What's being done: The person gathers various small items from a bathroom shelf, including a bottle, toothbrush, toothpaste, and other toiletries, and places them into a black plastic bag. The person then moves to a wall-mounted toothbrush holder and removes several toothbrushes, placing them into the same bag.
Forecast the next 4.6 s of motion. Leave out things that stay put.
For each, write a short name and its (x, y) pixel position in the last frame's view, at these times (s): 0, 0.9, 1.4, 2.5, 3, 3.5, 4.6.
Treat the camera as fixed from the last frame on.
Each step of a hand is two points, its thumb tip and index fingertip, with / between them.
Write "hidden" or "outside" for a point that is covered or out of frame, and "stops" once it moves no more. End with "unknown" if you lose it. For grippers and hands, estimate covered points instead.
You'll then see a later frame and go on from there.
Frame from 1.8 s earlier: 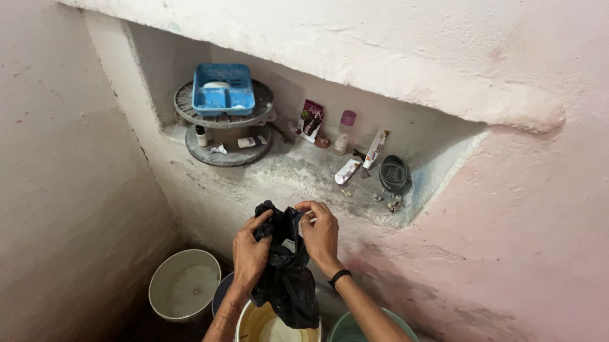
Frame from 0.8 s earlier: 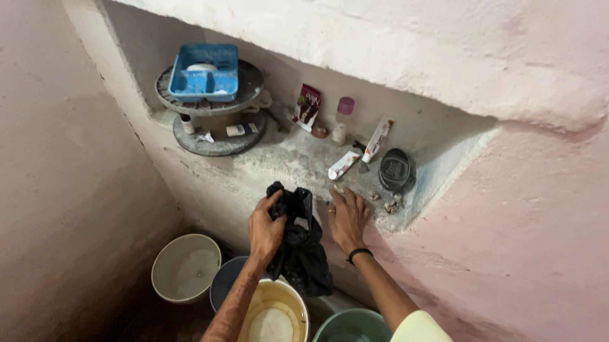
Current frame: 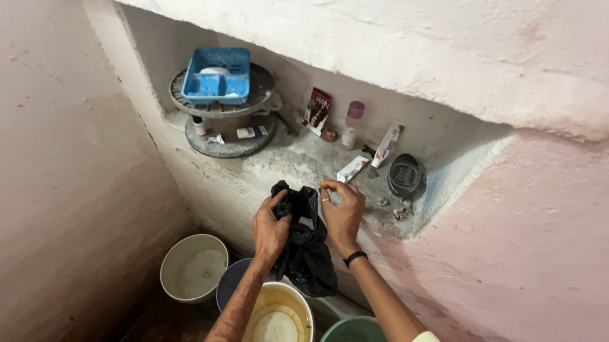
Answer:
black plastic bag: (304, 242) (297, 241) (298, 239) (294, 231) (306, 213) (305, 220) (296, 234)
clear bottle with pink cap: (352, 124) (352, 124) (352, 124) (352, 124) (352, 124) (349, 133) (332, 179)
left hand: (287, 216)/(284, 190) (281, 209)/(277, 186) (280, 210)/(279, 187) (274, 201)/(271, 181) (290, 185)/(283, 165) (288, 189)/(281, 171) (276, 203)/(270, 183)
right hand: (322, 192)/(324, 186) (300, 203)/(298, 197) (306, 203)/(312, 179) (320, 171)/(318, 160) (335, 141)/(356, 111) (347, 129)/(362, 118) (347, 152)/(326, 154)

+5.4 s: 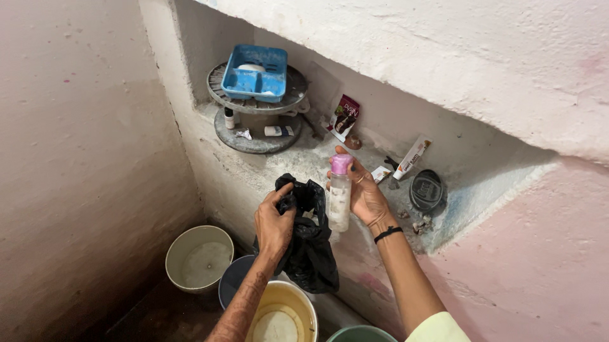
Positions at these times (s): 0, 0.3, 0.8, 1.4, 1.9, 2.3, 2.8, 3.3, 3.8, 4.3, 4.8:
black plastic bag: (306, 239) (305, 241) (301, 250) (289, 261) (290, 251) (282, 249) (286, 245) (289, 247) (290, 251) (307, 254) (314, 255)
clear bottle with pink cap: (340, 193) (347, 187) (313, 189) (297, 207) (298, 194) (285, 216) (292, 217) (299, 218) (309, 228) (323, 232) (328, 232)
left hand: (293, 205)/(290, 185) (290, 207)/(288, 185) (289, 209)/(288, 181) (284, 212)/(283, 177) (285, 213)/(283, 169) (269, 209)/(270, 178) (277, 206)/(283, 185) (278, 208)/(287, 194) (282, 209)/(287, 195) (296, 215)/(301, 200) (302, 219)/(308, 203)
right hand: (350, 170)/(338, 150) (359, 165)/(357, 152) (318, 172)/(327, 153) (295, 194)/(300, 176) (293, 193)/(306, 185) (282, 221)/(285, 211) (306, 217)/(299, 198) (313, 204)/(300, 187) (348, 204)/(355, 185) (348, 208)/(373, 192) (370, 221)/(385, 208)

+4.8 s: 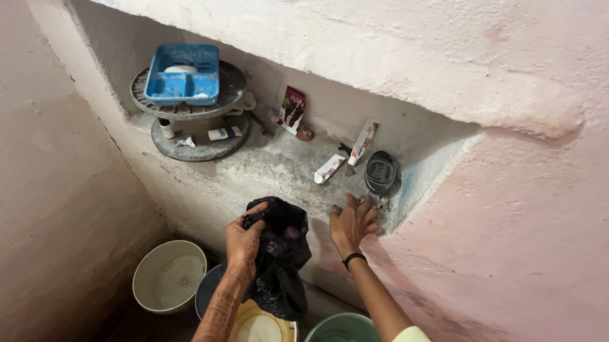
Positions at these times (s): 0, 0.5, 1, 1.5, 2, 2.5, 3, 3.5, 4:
black plastic bag: (281, 258) (284, 260) (283, 263) (272, 263) (252, 265) (228, 281) (220, 279) (222, 261) (235, 233)
clear bottle with pink cap: (291, 233) (296, 235) (294, 236) (285, 230) (267, 240) (247, 252) (233, 252) (231, 232) (241, 208)
small grey crumpled scrap: (361, 200) (352, 198) (342, 195) hidden hidden hidden hidden hidden hidden
left hand: (263, 223)/(267, 206) (269, 223)/(272, 206) (267, 223)/(269, 204) (257, 223)/(256, 202) (233, 224)/(236, 204) (211, 235)/(219, 221) (201, 240)/(212, 219) (204, 222)/(210, 204) (216, 202)/(218, 186)
right hand: (335, 211)/(348, 196) (340, 209)/(350, 196) (342, 196)/(341, 183) (290, 213)/(280, 206) (266, 225)/(256, 219) (239, 222)/(230, 215) (226, 215)/(221, 205) (259, 187)/(248, 179) (273, 168)/(267, 160)

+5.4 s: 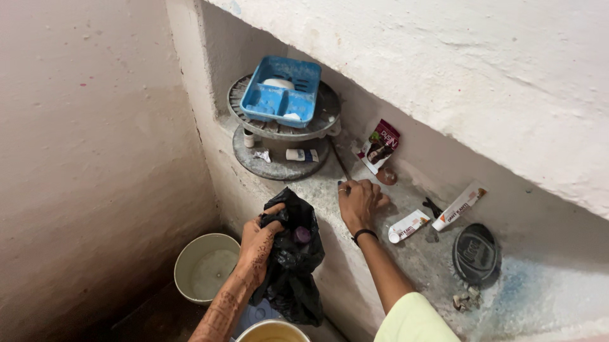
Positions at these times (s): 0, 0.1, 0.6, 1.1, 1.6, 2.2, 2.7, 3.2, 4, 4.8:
black plastic bag: (291, 258) (292, 261) (292, 265) (291, 267) (286, 268) (282, 272) (275, 277) (273, 281) (280, 284) (273, 290)
clear bottle with pink cap: (302, 236) (302, 237) (302, 241) (300, 242) (296, 243) (292, 246) (288, 251) (284, 254) (292, 254) hidden
thin dark stick: (341, 162) (342, 165) (347, 176) (346, 174) (342, 185) (347, 200) (355, 203) (349, 204) (314, 225) (275, 248)
left hand: (281, 224)/(287, 208) (281, 226)/(286, 208) (280, 229)/(285, 210) (278, 228)/(284, 211) (271, 233)/(278, 213) (266, 233)/(274, 210) (259, 237)/(267, 214) (255, 240)/(264, 216) (264, 240)/(271, 215) (259, 241)/(269, 217)
right hand: (342, 186)/(344, 188) (347, 189)/(350, 193) (358, 194)/(362, 199) (343, 199)/(346, 186) (355, 202)/(349, 198) (356, 213)/(360, 197) (355, 206)/(351, 197) (354, 210)/(345, 193) (301, 233)/(306, 219) (284, 238)/(276, 232)

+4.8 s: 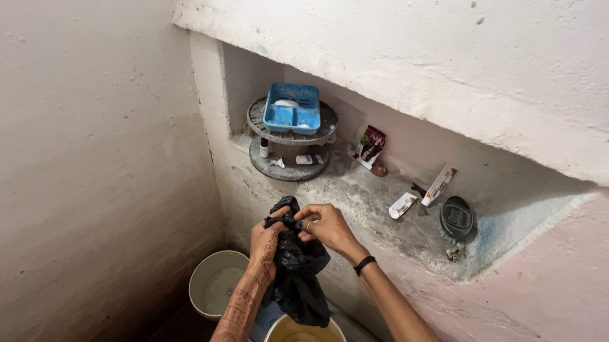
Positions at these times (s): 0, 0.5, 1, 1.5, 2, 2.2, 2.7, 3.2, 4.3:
black plastic bag: (299, 266) (294, 268) (307, 257) (312, 257) (309, 252) (305, 251) (282, 258) (259, 262) (239, 249)
clear bottle with pink cap: hidden hidden (314, 234) (316, 235) (315, 227) (312, 227) (286, 236) (261, 239) (245, 226)
thin dark stick: (301, 225) hidden hidden hidden hidden hidden (286, 219) (259, 223) (244, 210)
left hand: (284, 227)/(288, 210) (284, 229)/(289, 210) (292, 226)/(296, 207) (295, 225)/(299, 209) (294, 223)/(299, 207) (289, 222)/(295, 207) (264, 227)/(268, 211) (237, 235)/(238, 216) (222, 215)/(227, 197)
right hand: (303, 223)/(296, 220) (301, 218)/(297, 211) (322, 220)/(323, 202) (347, 213)/(350, 199) (316, 227)/(312, 216) (314, 222)/(310, 212) (302, 221)/(294, 219) (282, 216)/(277, 215) (287, 193)/(305, 188)

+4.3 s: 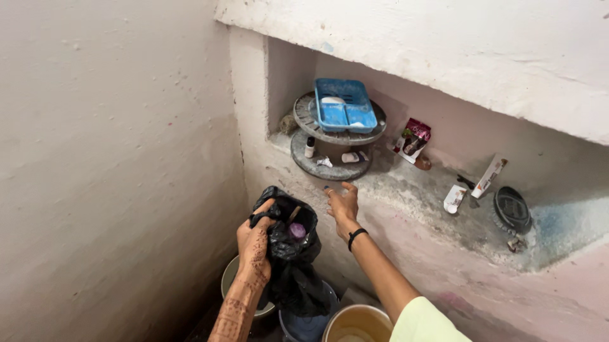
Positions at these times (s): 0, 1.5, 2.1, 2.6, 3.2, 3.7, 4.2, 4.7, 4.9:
black plastic bag: (293, 255) (307, 227) (304, 227) (303, 229) (297, 236) (290, 249) (274, 257) (251, 231) (254, 222)
clear bottle with pink cap: (297, 231) (312, 206) (307, 205) (307, 208) (300, 214) (294, 226) (276, 234) (253, 210) (254, 201)
thin dark stick: (294, 214) (309, 193) (304, 191) (304, 192) (298, 198) (292, 210) (272, 219) (249, 197) (249, 189)
small blue and white wrapper: (363, 156) (347, 179) (351, 182) (353, 182) (349, 186) (318, 181) (278, 199) (242, 206) (242, 193)
left hand: (273, 220)/(274, 200) (288, 197)/(291, 186) (286, 198)/(287, 184) (285, 198)/(287, 183) (279, 203)/(281, 188) (271, 214)/(274, 198) (252, 226)/(255, 207) (232, 206)/(234, 190) (232, 200)/(234, 184)
right hand: (327, 191)/(343, 185) (339, 189)/(343, 181) (345, 188)/(350, 181) (349, 186)/(353, 183) (345, 189)/(350, 184) (319, 186)/(321, 178) (282, 202)/(281, 194) (272, 169)/(278, 152) (275, 162)/(286, 141)

